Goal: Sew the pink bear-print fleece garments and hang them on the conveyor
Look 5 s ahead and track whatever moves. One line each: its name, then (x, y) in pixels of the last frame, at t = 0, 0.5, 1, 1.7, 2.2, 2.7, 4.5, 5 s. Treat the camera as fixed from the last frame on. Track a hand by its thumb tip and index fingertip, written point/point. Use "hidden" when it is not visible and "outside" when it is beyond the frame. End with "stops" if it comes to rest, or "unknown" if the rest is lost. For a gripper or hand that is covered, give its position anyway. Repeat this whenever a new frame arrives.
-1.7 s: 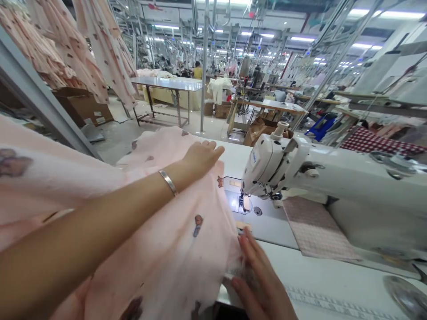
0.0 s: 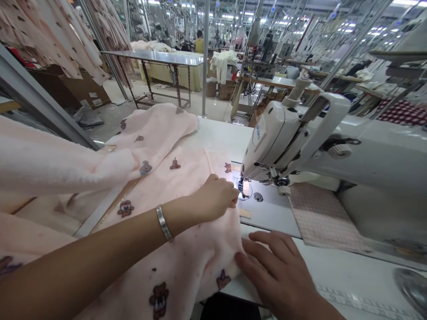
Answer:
pink bear-print fleece garment: (167, 191) (168, 193) (175, 176) (177, 171) (169, 164) (164, 166) (165, 180) (166, 170)
left hand: (231, 202)/(230, 206) (233, 221)/(237, 213) (238, 210)/(243, 194) (234, 201)/(236, 199) (233, 188)/(238, 174) (182, 216)/(195, 191) (229, 228)/(236, 222) (231, 200)/(238, 201)
right hand: (249, 260)/(238, 259) (249, 253)/(239, 254) (247, 228)/(238, 227) (247, 220)/(237, 218) (222, 206)/(214, 195) (190, 173)/(184, 162) (262, 202)/(260, 207) unknown

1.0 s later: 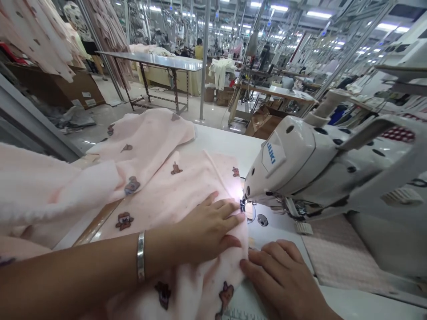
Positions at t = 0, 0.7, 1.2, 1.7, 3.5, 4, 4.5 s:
pink bear-print fleece garment: (167, 196) (169, 189) (159, 181) (153, 184) (153, 201) (156, 188) (155, 174)
left hand: (241, 240)/(247, 218) (236, 228)/(239, 224) (235, 209)/(240, 191) (173, 249)/(190, 216) (231, 266)/(239, 256) (233, 227)/(241, 226) (211, 230)/(218, 212)
right hand: (254, 269)/(242, 264) (253, 257)/(240, 251) (224, 242)/(214, 224) (184, 193)/(178, 177) (268, 227)/(266, 232) unknown

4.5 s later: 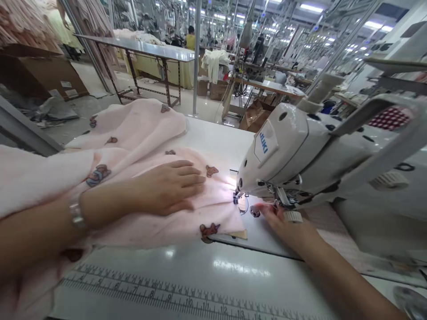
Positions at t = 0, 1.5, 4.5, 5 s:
pink bear-print fleece garment: (143, 169) (163, 219) hidden hidden
pink bear-print fleece garment: hidden hidden (41, 161) (156, 231)
left hand: (203, 224)/(211, 207) (234, 242)/(236, 219) unknown
right hand: (259, 208)/(261, 205) (247, 260)/(244, 223) unknown

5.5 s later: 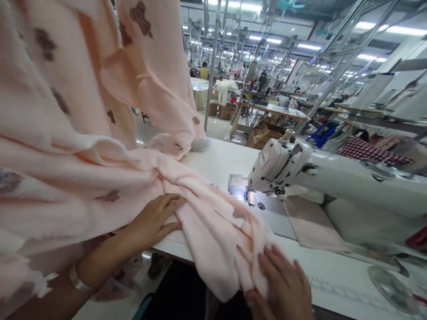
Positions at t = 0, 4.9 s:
pink bear-print fleece garment: (187, 200) (226, 213)
left hand: (180, 223)/(186, 208) (340, 283)/(354, 274)
right hand: (259, 288)/(259, 261) (409, 275)/(389, 262)

